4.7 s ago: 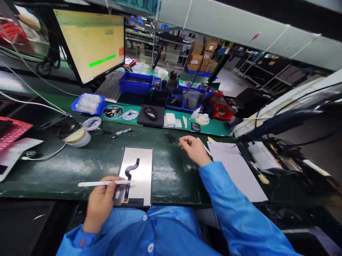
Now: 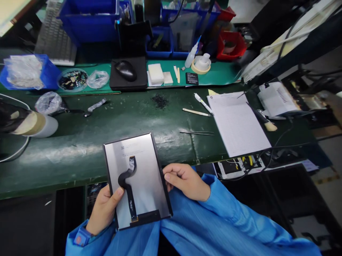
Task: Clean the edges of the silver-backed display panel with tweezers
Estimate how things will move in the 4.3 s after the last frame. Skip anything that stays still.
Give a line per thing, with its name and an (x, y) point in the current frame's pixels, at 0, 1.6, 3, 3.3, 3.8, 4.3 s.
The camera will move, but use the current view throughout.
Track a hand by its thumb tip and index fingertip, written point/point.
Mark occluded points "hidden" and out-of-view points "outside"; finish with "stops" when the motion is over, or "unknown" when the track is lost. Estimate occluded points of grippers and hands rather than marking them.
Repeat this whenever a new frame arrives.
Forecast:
silver-backed display panel with black flex cable: (137, 181) (147, 192) (135, 172) (134, 170) (135, 173) (133, 170)
left hand: (123, 188)/(126, 185) (136, 197)/(138, 196) (123, 181)/(123, 180) (123, 182)/(123, 180) (125, 185)/(126, 185) (129, 189)/(129, 192)
right hand: (163, 176)/(161, 179) (173, 158)/(177, 162) (165, 174)/(161, 174) (165, 174)/(163, 175) (167, 169)/(163, 171) (167, 170)/(166, 174)

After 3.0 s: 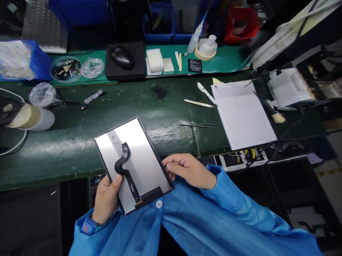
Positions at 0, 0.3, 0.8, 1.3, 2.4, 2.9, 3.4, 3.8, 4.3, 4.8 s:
silver-backed display panel with black flex cable: (134, 165) (133, 164) (134, 166) (132, 163) (131, 160) (132, 160) (132, 159) stops
left hand: (122, 174)/(122, 172) (122, 175)/(122, 173) (124, 178)/(126, 177) (128, 182)/(128, 184) (131, 180)/(131, 180) (133, 180)/(133, 182) (134, 179)/(134, 182) (135, 179)/(134, 185) (134, 177)/(134, 181) (136, 177)/(136, 183)
right hand: (164, 168)/(160, 167) (164, 168)/(162, 169) (166, 162)/(162, 164) (167, 163)/(165, 167) (168, 163)/(164, 164) (168, 161)/(164, 162) (168, 159)/(166, 161) (169, 157)/(165, 160) (170, 157)/(165, 158) (171, 160)/(165, 159)

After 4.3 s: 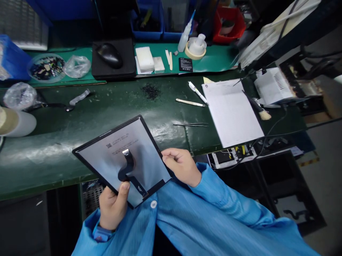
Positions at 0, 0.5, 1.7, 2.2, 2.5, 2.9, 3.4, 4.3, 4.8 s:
silver-backed display panel with black flex cable: (123, 161) (125, 161) (135, 154) (134, 146) (135, 151) (136, 153) stops
metal tweezers: (191, 124) (191, 124) (196, 126) (197, 127) (195, 137) (183, 150) (178, 153) stops
left hand: (126, 182)/(127, 185) (128, 182)/(128, 187) (126, 161)/(127, 156) (123, 154)/(124, 148) (126, 156)/(127, 151) (127, 158)/(129, 152) stops
right hand: (162, 158)/(158, 160) (164, 161)/(158, 161) (188, 124)/(189, 123) (196, 124)/(190, 125) (185, 137)/(181, 138) (180, 151)/(170, 147) (176, 150)/(170, 150) (175, 155)/(168, 153) (174, 156)/(168, 154)

